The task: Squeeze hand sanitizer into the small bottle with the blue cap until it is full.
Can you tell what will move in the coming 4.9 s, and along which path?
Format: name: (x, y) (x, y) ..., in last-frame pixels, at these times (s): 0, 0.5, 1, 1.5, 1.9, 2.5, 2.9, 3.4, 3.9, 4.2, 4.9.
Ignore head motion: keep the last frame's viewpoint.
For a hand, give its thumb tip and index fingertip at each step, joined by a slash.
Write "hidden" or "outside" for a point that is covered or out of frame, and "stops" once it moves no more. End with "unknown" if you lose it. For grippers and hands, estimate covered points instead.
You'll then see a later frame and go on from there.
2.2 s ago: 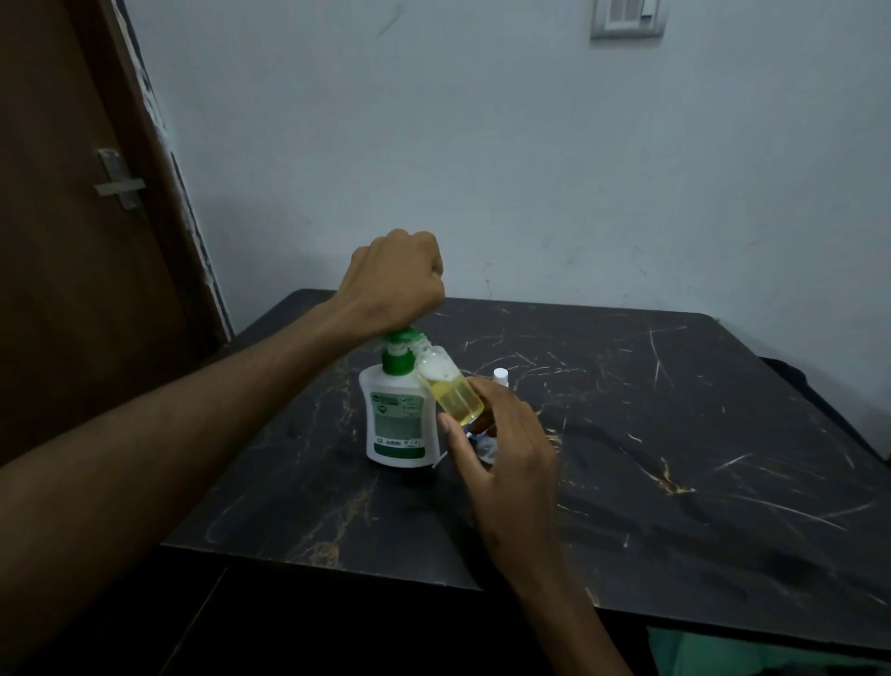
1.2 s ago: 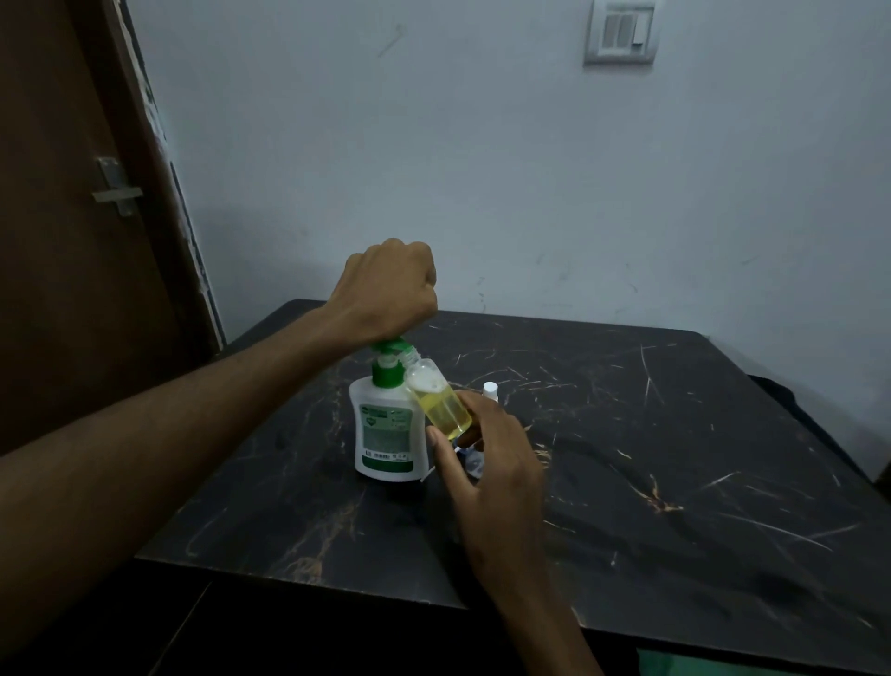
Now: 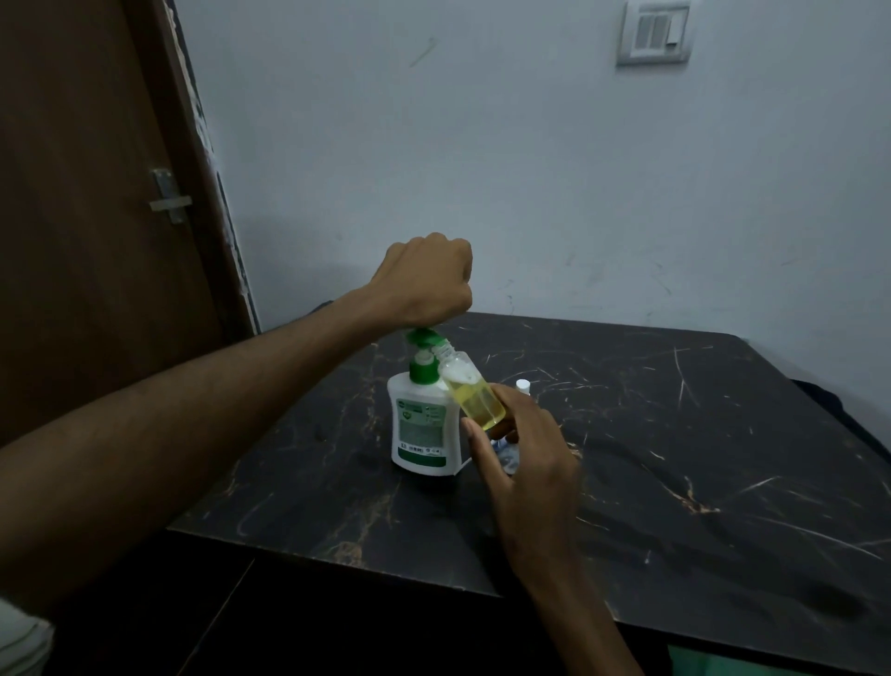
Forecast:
left hand: (446, 290)/(452, 291) (435, 303)/(435, 307) (435, 303)/(438, 309) (424, 298)/(432, 307) (436, 306)/(456, 324) (435, 315)/(455, 336) (437, 313)/(457, 336) (434, 317)/(458, 341) (429, 311)/(453, 327) stops

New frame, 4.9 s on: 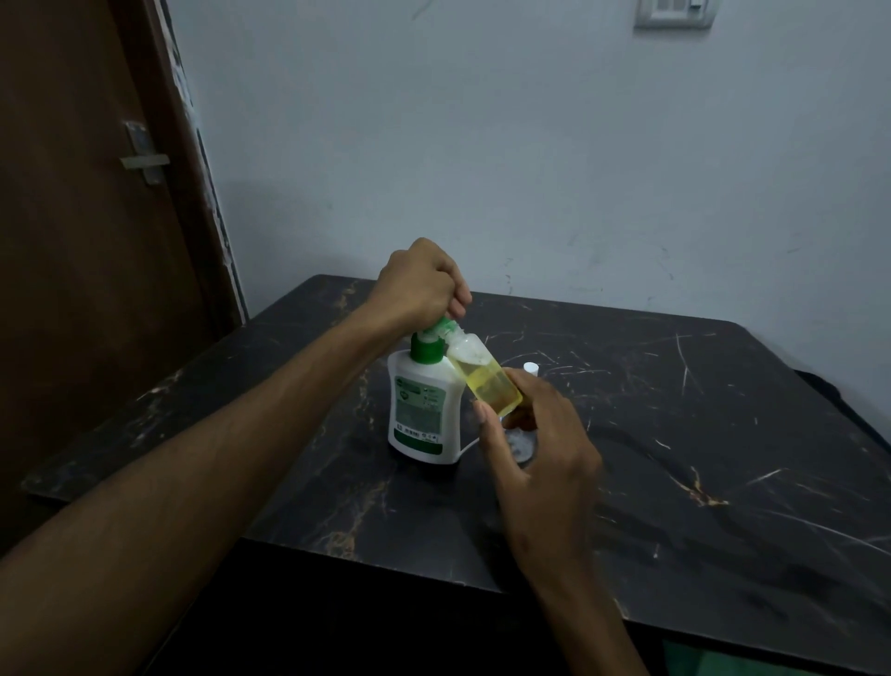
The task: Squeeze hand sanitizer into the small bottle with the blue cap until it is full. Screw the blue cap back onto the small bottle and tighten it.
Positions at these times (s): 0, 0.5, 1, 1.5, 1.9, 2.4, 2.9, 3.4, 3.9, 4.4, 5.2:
small bottle of yellow liquid: (484, 376) (482, 379) (484, 379) (484, 379) (483, 378) (483, 380) (527, 392) (627, 448) (581, 456) (581, 460) (584, 450)
blue spray cap: hidden hidden hidden hidden hidden hidden (490, 432) (490, 432) (507, 419) (495, 432) (636, 410)
left hand: (428, 291)/(461, 306) (434, 289)/(460, 305) (437, 286)/(458, 303) (441, 286)/(458, 304) (443, 284)/(457, 303) (431, 277)/(451, 298) (409, 263)/(435, 279) (445, 392)/(446, 389) (491, 439)/(490, 428) (480, 447)/(480, 443) (594, 457)/(593, 463)
right hand: (485, 407)/(505, 372) (480, 408)/(501, 375) (483, 409)/(503, 379) (484, 409)/(500, 380) (483, 409)/(501, 381) (483, 408)/(493, 390) (525, 428)/(529, 415) (603, 474)/(618, 463) (567, 489)/(578, 469) (604, 492)/(627, 443) (636, 420)/(622, 407)

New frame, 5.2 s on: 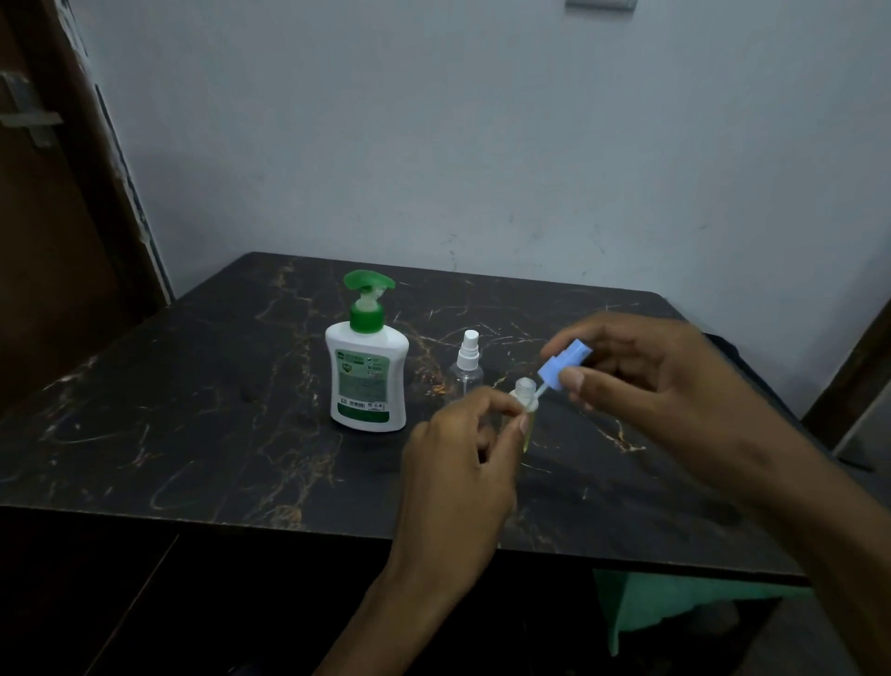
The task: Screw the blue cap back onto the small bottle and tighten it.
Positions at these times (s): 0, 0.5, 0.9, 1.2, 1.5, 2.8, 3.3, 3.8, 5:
blue spray cap: (562, 365) (570, 302) (534, 347) (526, 375) (527, 378) (527, 382) (524, 382) (523, 388) (537, 373)
left hand: (529, 412)/(527, 418) (537, 428)/(508, 380) (532, 422)/(516, 397) (530, 422)/(517, 396) (528, 425)/(519, 403) (531, 418)/(520, 401) (526, 425)/(518, 401) (526, 425)/(520, 404) (525, 411)/(520, 402)
right hand: (563, 374)/(551, 364) (567, 305)/(564, 304) (536, 352)/(526, 348) (537, 380)/(514, 371) (536, 381)/(511, 375) (513, 378)/(546, 368) (530, 373)/(526, 368) (496, 360)/(553, 363) (528, 415)/(531, 396)

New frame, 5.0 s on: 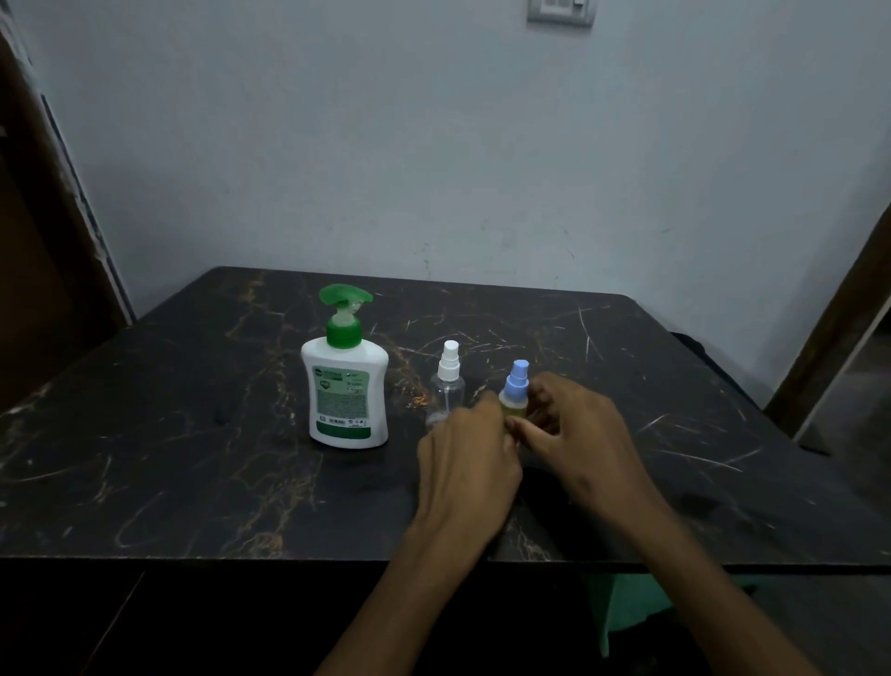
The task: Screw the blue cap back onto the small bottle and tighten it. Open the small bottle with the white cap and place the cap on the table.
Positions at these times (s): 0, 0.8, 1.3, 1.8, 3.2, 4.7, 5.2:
small bottle of yellow liquid: (512, 408) (513, 385) stops
blue spray cap: (518, 381) (523, 350) stops
small clear bottle: (445, 400) (445, 400) (443, 412) (455, 485) (458, 491) (459, 483) (460, 482)
white spray cap: (450, 360) (450, 360) (453, 360) (472, 421) (466, 435) (493, 406) (497, 422)
left hand: (508, 419)/(502, 411) (523, 438)/(509, 402) (451, 451)/(429, 413) (488, 485)/(472, 447) (484, 490)/(468, 458) (480, 493)/(468, 450) (481, 492)/(461, 444)
right hand: (511, 423)/(513, 404) (537, 383)/(555, 336) (453, 362)/(458, 363) (459, 437)/(472, 433) (483, 445)/(449, 460) (492, 409)/(497, 399) (497, 415)/(516, 415)

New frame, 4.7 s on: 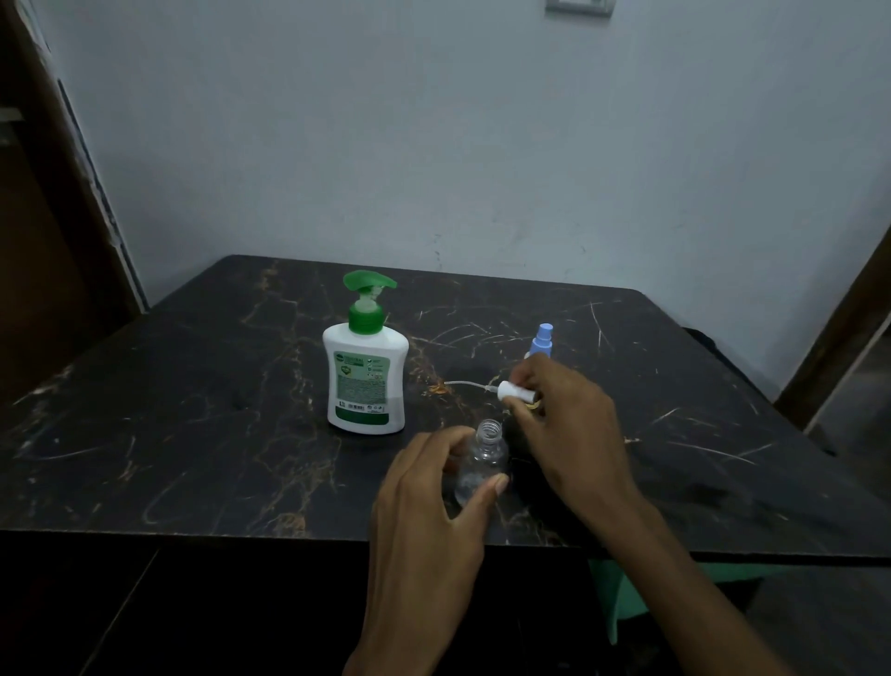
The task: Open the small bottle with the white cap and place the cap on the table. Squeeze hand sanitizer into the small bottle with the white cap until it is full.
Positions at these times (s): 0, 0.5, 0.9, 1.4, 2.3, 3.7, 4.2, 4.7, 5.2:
small clear bottle: (482, 467) (482, 466) (483, 466) (482, 465) (447, 373) (428, 339) stops
white spray cap: (514, 393) (516, 409) (520, 406) (541, 413) stops
left hand: (500, 478)/(489, 436) (500, 478)/(481, 431) (501, 478)/(484, 430) (502, 478)/(486, 431) (320, 164)/(323, 161) (371, 242)/(379, 254) (379, 239)/(384, 247) (377, 239)/(384, 244) (385, 246)/(390, 248)
right hand: (509, 397)/(514, 387) (513, 404)/(532, 404) (515, 408)/(531, 397) (521, 425)/(536, 417) (432, 401)/(446, 365) (415, 360)/(430, 326) (427, 371)/(454, 313) (422, 370)/(445, 334) (424, 370)/(446, 332)

